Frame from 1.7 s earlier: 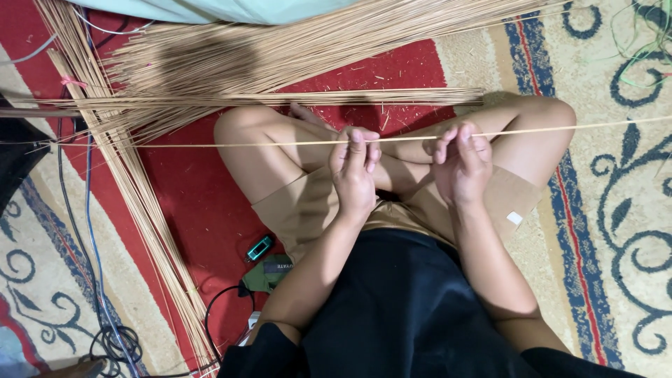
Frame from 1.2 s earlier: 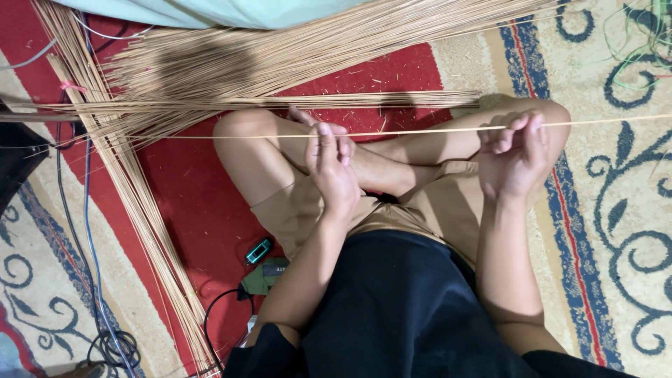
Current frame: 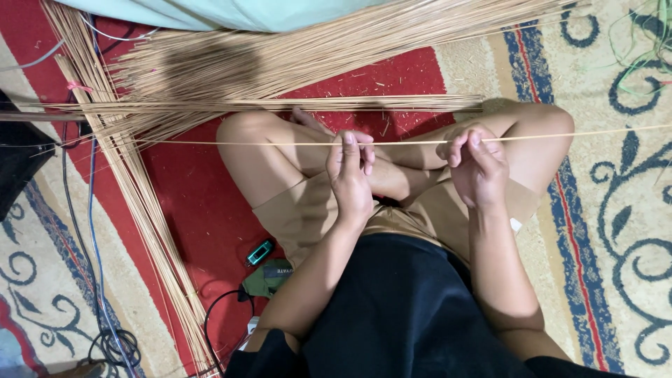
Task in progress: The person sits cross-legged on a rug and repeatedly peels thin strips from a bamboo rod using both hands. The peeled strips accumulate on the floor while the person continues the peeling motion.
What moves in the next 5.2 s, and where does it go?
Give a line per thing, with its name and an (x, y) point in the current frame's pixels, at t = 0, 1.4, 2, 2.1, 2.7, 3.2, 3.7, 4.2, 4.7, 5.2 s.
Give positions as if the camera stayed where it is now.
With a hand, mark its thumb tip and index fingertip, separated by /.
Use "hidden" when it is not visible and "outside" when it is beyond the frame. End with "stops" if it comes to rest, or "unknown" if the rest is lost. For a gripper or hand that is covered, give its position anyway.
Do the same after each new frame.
long thin bamboo rod: (410, 143) (388, 143) (411, 146) (412, 148) (404, 132) (402, 141) (400, 134) (392, 140) (387, 131) (398, 146)
left hand: (348, 135)/(370, 141) (354, 137)/(374, 140) (389, 138)/(407, 141) (390, 139)/(409, 143) (333, 124)/(353, 122) (370, 133)/(390, 139) (345, 128)/(366, 133) (367, 133)/(387, 135) (327, 123)/(347, 122) (365, 138)/(385, 145)
right hand: (476, 132)/(460, 140) (500, 138)/(484, 142) (477, 146)/(459, 145) (465, 147)/(447, 145) (582, 135)/(565, 140) (495, 146)/(484, 145) (571, 133)/(550, 139) (495, 144)/(478, 138) (607, 138)/(587, 135) (459, 146)/(447, 153)

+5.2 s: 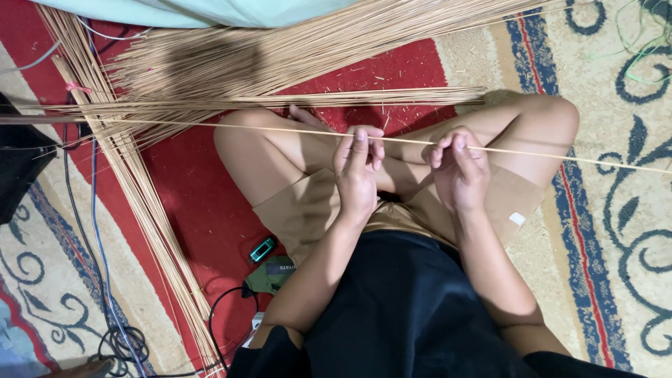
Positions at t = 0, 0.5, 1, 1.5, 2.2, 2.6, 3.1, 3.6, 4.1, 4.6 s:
long thin bamboo rod: (394, 140) (411, 126) (360, 148) (370, 126) (378, 134) (337, 136) (279, 134) (373, 130) (376, 128) (397, 128)
left hand: (360, 132)/(380, 138) (260, 117)/(282, 117) (384, 139)/(405, 144) (277, 122)/(298, 125) (347, 129)/(368, 131) (364, 130)/(384, 132) (341, 128)/(362, 125) (339, 125)/(360, 128) (348, 124)/(370, 128) (360, 123)/(383, 123)
right hand: (457, 138)/(445, 145) (574, 118)/(557, 134) (456, 133)/(442, 140) (597, 126)/(575, 126) (514, 127)/(502, 140) (517, 129)/(499, 133) (571, 127)/(542, 123) (554, 119)/(535, 122) (533, 120)/(519, 127) (509, 125)/(489, 125)

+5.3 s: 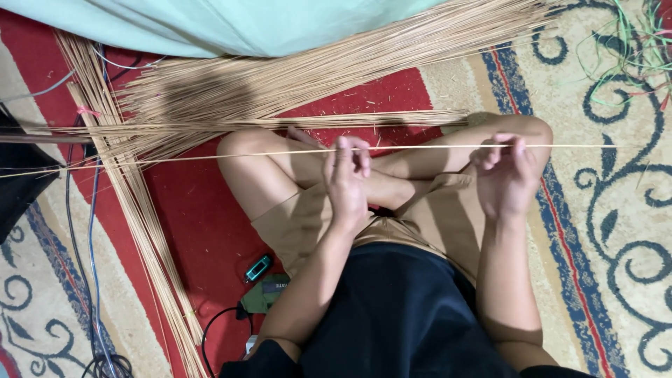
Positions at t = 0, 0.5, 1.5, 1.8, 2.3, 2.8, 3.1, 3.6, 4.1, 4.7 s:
long thin bamboo rod: (320, 151) (279, 146) (332, 145) (327, 149) (313, 149) (300, 157) (292, 152) (296, 154) (300, 152) (316, 159)
left hand: (338, 140)/(366, 144) (360, 136)/(383, 146) (359, 136)/(378, 141) (349, 140)/(368, 142) (379, 145)/(395, 149) (377, 148)/(393, 152) (345, 144)/(360, 148) (358, 144)/(375, 146) (376, 146)/(392, 151) (378, 151)/(394, 156)
right hand: (522, 141)/(499, 136) (499, 143)/(487, 143) (510, 144)/(498, 139) (509, 143)/(495, 139) (468, 151)/(456, 147) (463, 152)/(455, 152) (543, 138)/(522, 137) (467, 150)/(458, 142) (440, 159)/(437, 153) (452, 154)/(437, 152)

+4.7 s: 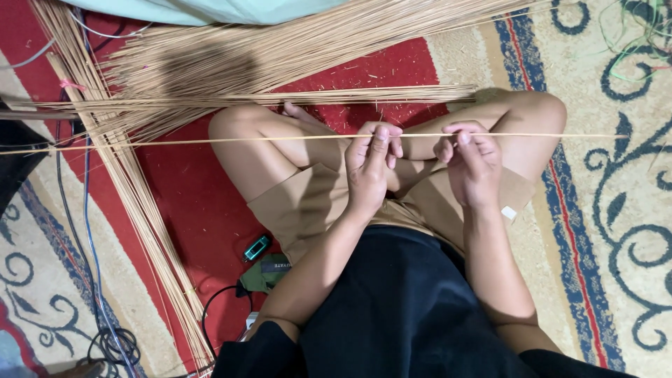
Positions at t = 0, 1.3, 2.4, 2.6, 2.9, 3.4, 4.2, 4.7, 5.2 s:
long thin bamboo rod: (315, 138) (330, 135) (334, 137) (337, 139) (326, 135) (296, 139) (356, 135) (388, 127) (387, 129)
left hand: (383, 131)/(400, 135) (351, 126)/(369, 127) (366, 130)/(386, 132) (378, 134)/(396, 134) (344, 128)/(361, 126) (367, 128)/(387, 127) (382, 129)/(403, 129) (354, 121)/(376, 125) (343, 123)/(365, 125)
right hand: (462, 134)/(446, 132) (567, 126)/(548, 127) (582, 120)/(563, 118) (505, 128)/(490, 128) (564, 119)/(546, 119) (538, 124)/(521, 122) (503, 128)/(482, 129) (545, 124)/(529, 123) (569, 124)/(554, 123)

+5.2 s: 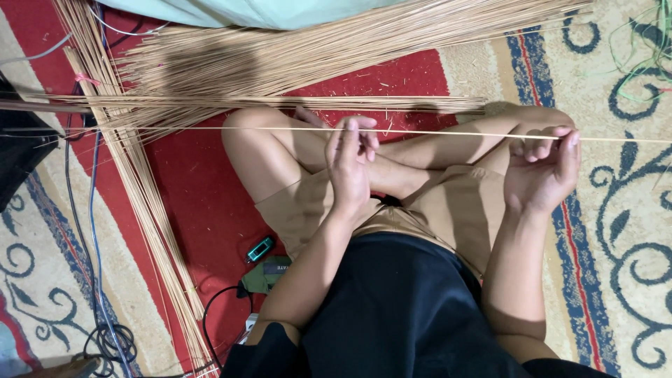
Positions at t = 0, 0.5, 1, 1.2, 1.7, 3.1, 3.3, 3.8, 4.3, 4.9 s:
long thin bamboo rod: (394, 131) (387, 131) (326, 152) (386, 130) (351, 131) (405, 132) (410, 124) (361, 129) (326, 127) (356, 134)
left hand: (351, 123)/(372, 126) (346, 122)/(366, 128) (405, 142)/(423, 145) (352, 123)/(372, 126) (369, 126)/(390, 130) (353, 125)/(376, 128) (315, 118)/(336, 119) (327, 122)/(347, 125) (388, 125)/(410, 130) (393, 131)/(416, 134)
right hand: (575, 134)/(560, 132) (590, 132)/(574, 132) (519, 135)/(505, 138) (601, 135)/(585, 137) (541, 129)/(526, 132) (562, 133)/(547, 141) (607, 141)/(590, 141) (571, 136)/(552, 141) (526, 135)/(507, 137) (511, 137)/(491, 140)

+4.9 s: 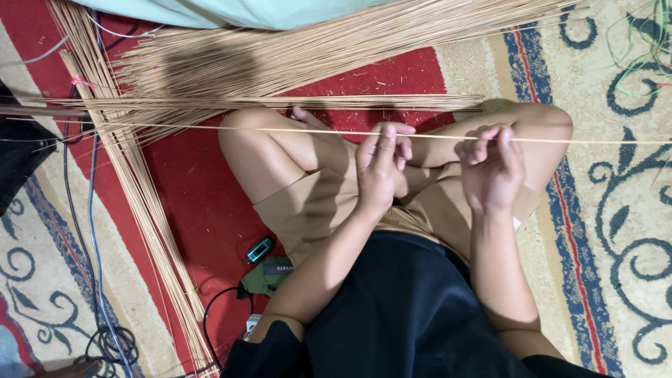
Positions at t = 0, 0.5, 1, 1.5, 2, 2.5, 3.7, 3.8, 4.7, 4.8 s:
long thin bamboo rod: (352, 132) (356, 137) (351, 140) (341, 133) (329, 133) (327, 132) (342, 139) (343, 138) (326, 141) (317, 138)
left hand: (389, 128)/(411, 131) (384, 133)/(406, 135) (384, 134)/(407, 137) (367, 128)/(390, 131) (367, 127)/(391, 127) (365, 126)/(388, 126) (363, 133)/(387, 138) (369, 133)/(395, 138) (364, 133)/(388, 136) (353, 129)/(376, 132)
right hand: (507, 133)/(488, 135) (530, 131)/(513, 137) (552, 133)/(533, 140) (544, 133)/(528, 137) (570, 133)/(549, 128) (562, 130)/(544, 127) (613, 138)/(594, 137) (606, 140)/(587, 137) (474, 141)/(454, 139) (459, 145)/(444, 139)

